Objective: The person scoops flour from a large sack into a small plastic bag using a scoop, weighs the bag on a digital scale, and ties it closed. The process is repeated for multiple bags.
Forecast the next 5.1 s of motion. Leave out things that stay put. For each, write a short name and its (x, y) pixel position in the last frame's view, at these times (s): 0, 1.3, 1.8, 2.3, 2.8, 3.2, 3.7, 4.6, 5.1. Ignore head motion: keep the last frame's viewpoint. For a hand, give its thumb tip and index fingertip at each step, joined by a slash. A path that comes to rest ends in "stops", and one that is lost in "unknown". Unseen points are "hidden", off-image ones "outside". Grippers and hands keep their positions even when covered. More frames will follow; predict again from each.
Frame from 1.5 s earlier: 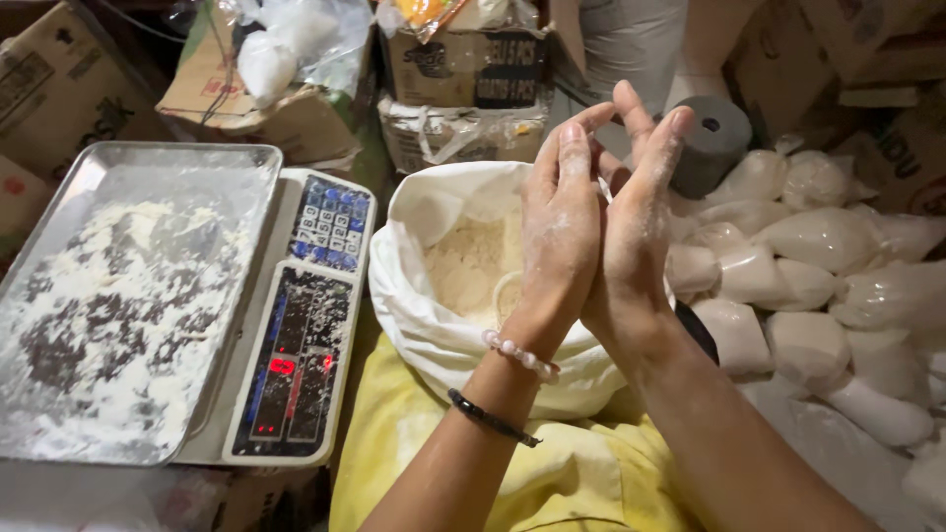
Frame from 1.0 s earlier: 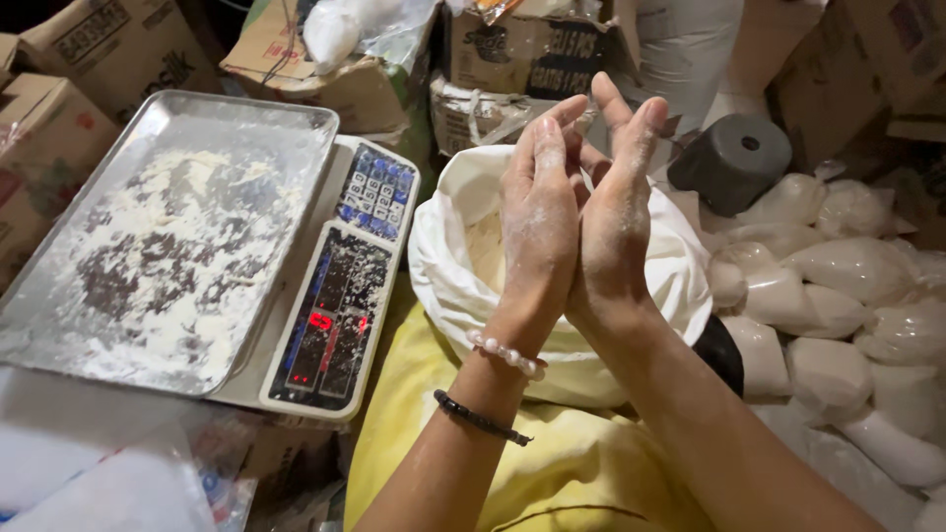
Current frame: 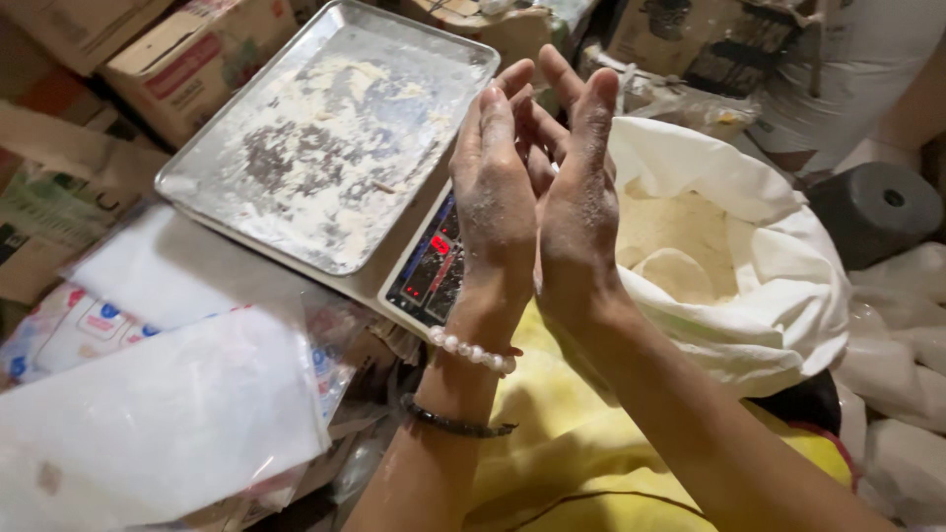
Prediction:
left hand: (486, 95)/(529, 69) (198, 323)/(225, 287) (249, 360)/(250, 337) (284, 399)/(253, 368) (249, 405)/(226, 384) (224, 404)/(215, 408) (227, 403)/(214, 407) (287, 393)/(268, 382) (250, 382)/(244, 385)
right hand: (623, 84)/(549, 60) (244, 415)/(218, 358) (307, 444)/(281, 374) (296, 405)/(311, 394) (300, 409)/(305, 373) (276, 397)/(286, 370) (273, 373)/(285, 370) (264, 369)/(305, 365) (287, 377)/(287, 354)

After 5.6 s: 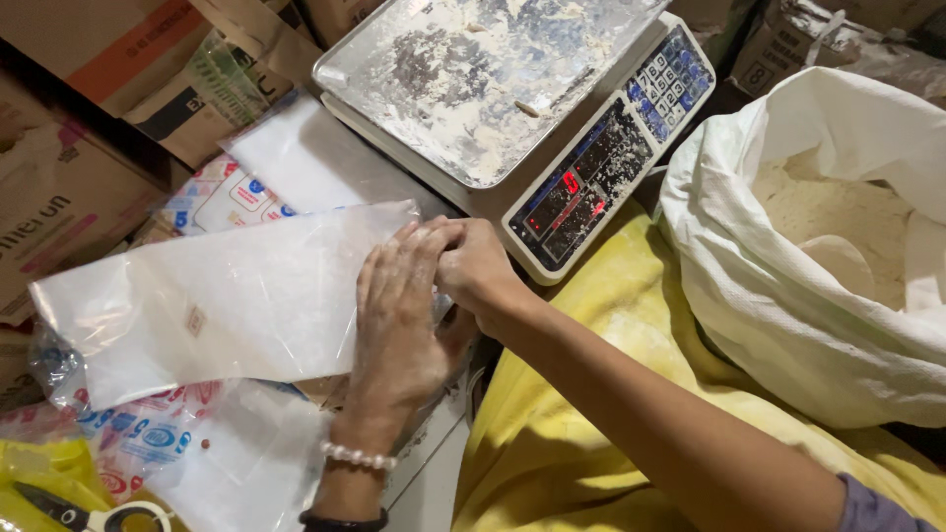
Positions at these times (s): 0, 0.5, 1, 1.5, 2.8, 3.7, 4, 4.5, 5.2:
small clear plastic bag: (355, 288) (426, 220) (504, 190) (601, 131) (847, 204) (880, 197) (902, 185) (944, 194) outside
left hand: (454, 299)/(448, 224) (410, 270)/(401, 243) (428, 258)/(435, 234) (473, 221)/(477, 198) (717, 259)/(704, 265) (894, 188)/(869, 201) (908, 153)/(875, 174) outside outside
right hand: (414, 253)/(406, 251) (467, 157)/(454, 183) (606, 70)/(573, 84) (753, 39)/(705, 59) outside outside outside/(941, 109) outside outside

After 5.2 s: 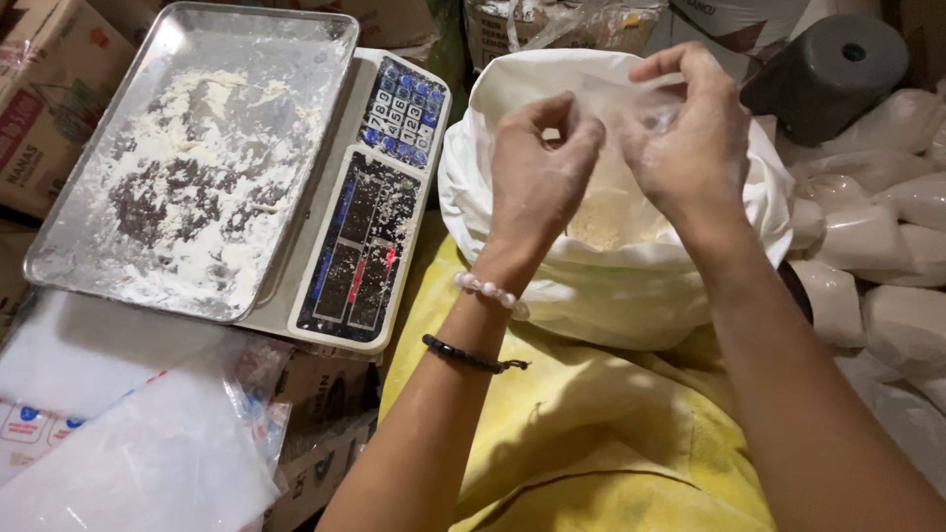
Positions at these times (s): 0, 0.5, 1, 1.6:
small clear plastic bag: (613, 145) (593, 137) (647, 148) (617, 147)
left hand: (585, 115)/(579, 113) (528, 129)/(527, 128) (558, 91)/(550, 135) (560, 90)/(596, 65)
right hand: (625, 119)/(645, 82) (668, 119)/(660, 107) (725, 90)/(753, 105) (635, 138)/(627, 133)

